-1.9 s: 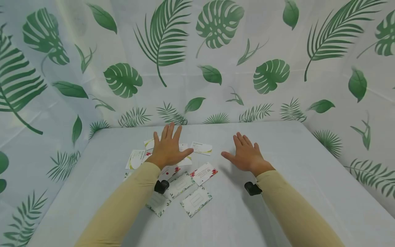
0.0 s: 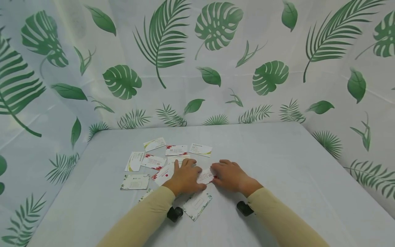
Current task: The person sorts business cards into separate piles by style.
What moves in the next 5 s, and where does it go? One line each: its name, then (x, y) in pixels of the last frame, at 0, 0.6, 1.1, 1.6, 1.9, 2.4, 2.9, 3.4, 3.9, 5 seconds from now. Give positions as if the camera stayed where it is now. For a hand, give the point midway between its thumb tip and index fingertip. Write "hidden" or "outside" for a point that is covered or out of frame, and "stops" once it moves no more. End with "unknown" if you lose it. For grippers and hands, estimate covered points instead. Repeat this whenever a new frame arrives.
red floral business card: (206, 176) (207, 176) (209, 177) (215, 170) (223, 159) (230, 151) (232, 149) (232, 148) (229, 147) (229, 147)
left hand: (211, 178) (213, 177) (210, 178) (216, 170) (223, 160) (230, 153) (230, 151) (230, 150) (224, 149) (183, 147)
right hand: (219, 176) (219, 175) (222, 176) (230, 170) (237, 160) (243, 153) (244, 150) (244, 150) (237, 149) (195, 149)

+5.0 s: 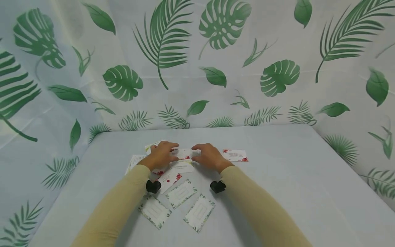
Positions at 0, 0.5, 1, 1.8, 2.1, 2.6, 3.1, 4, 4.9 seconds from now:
red floral business card: (182, 154) (178, 154) (178, 153) (194, 149) (208, 150) (229, 154) (236, 156) stops
left hand: (186, 151) (178, 153) (178, 153) (194, 149) (207, 150) (227, 153) (235, 155) (232, 154) (194, 162)
right hand: (199, 153) (194, 153) (193, 153) (210, 148) (224, 149) (244, 153) (251, 155) (251, 155) (220, 159)

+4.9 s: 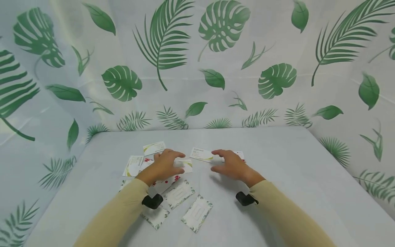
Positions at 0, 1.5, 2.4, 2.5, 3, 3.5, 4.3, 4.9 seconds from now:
red floral business card with red dot: (168, 180) (167, 177) (183, 171) (185, 171) (209, 166) (230, 158) (233, 155) (233, 156)
left hand: (192, 163) (173, 177) (181, 171) (183, 171) (206, 164) (226, 156) (231, 154) (230, 155)
right hand: (218, 160) (183, 173) (198, 168) (201, 168) (224, 164) (244, 157) (247, 155) (248, 155)

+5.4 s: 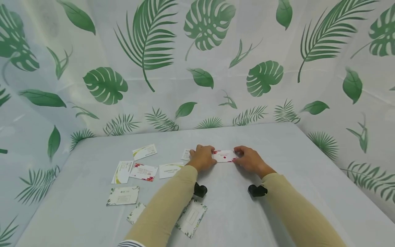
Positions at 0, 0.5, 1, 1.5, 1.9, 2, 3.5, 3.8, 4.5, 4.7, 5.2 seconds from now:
red floral business card: (143, 172) (143, 172) (143, 172) (143, 172) (143, 172) (143, 172) (138, 172) (143, 168) (184, 159) (196, 157) (216, 155)
left hand: (222, 155) (216, 153) (191, 158) (156, 165) (146, 168) (146, 168) (146, 169) (150, 165) (185, 156) (197, 154) (217, 153)
right hand: (241, 153) (233, 152) (209, 157) (182, 167) (166, 170) (164, 170) (158, 169) (163, 165) (203, 155) (215, 154) (234, 152)

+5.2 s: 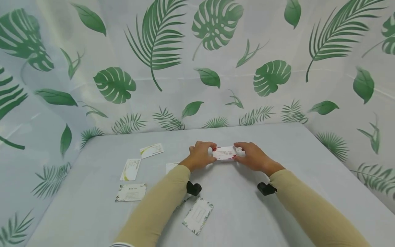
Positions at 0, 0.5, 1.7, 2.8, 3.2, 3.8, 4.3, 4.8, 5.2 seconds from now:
red floral business card: (224, 154) (233, 156) (237, 156) stops
left hand: (223, 152) (230, 155) (219, 150) (200, 155) (202, 156) (203, 156) (200, 155) (183, 160) (175, 167)
right hand: (240, 151) (248, 154) (237, 153) (216, 156) (218, 156) (219, 155) (217, 155) (198, 162) (191, 168)

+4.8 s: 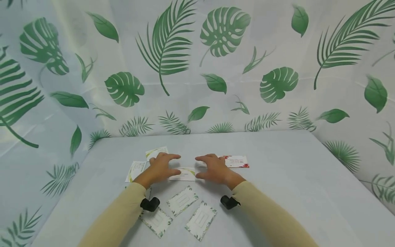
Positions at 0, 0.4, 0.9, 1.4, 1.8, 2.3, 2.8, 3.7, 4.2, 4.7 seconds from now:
yellow-striped business card: (183, 174) (183, 174) (181, 174) (199, 164) (209, 160) stops
left hand: (188, 163) (180, 171) (181, 171) (198, 163) (208, 159) (208, 160) (208, 160) (199, 156) (170, 152) (160, 153)
right hand: (202, 166) (196, 172) (196, 172) (213, 164) (222, 158) (223, 160) (223, 160) (217, 161) (193, 168) (187, 169)

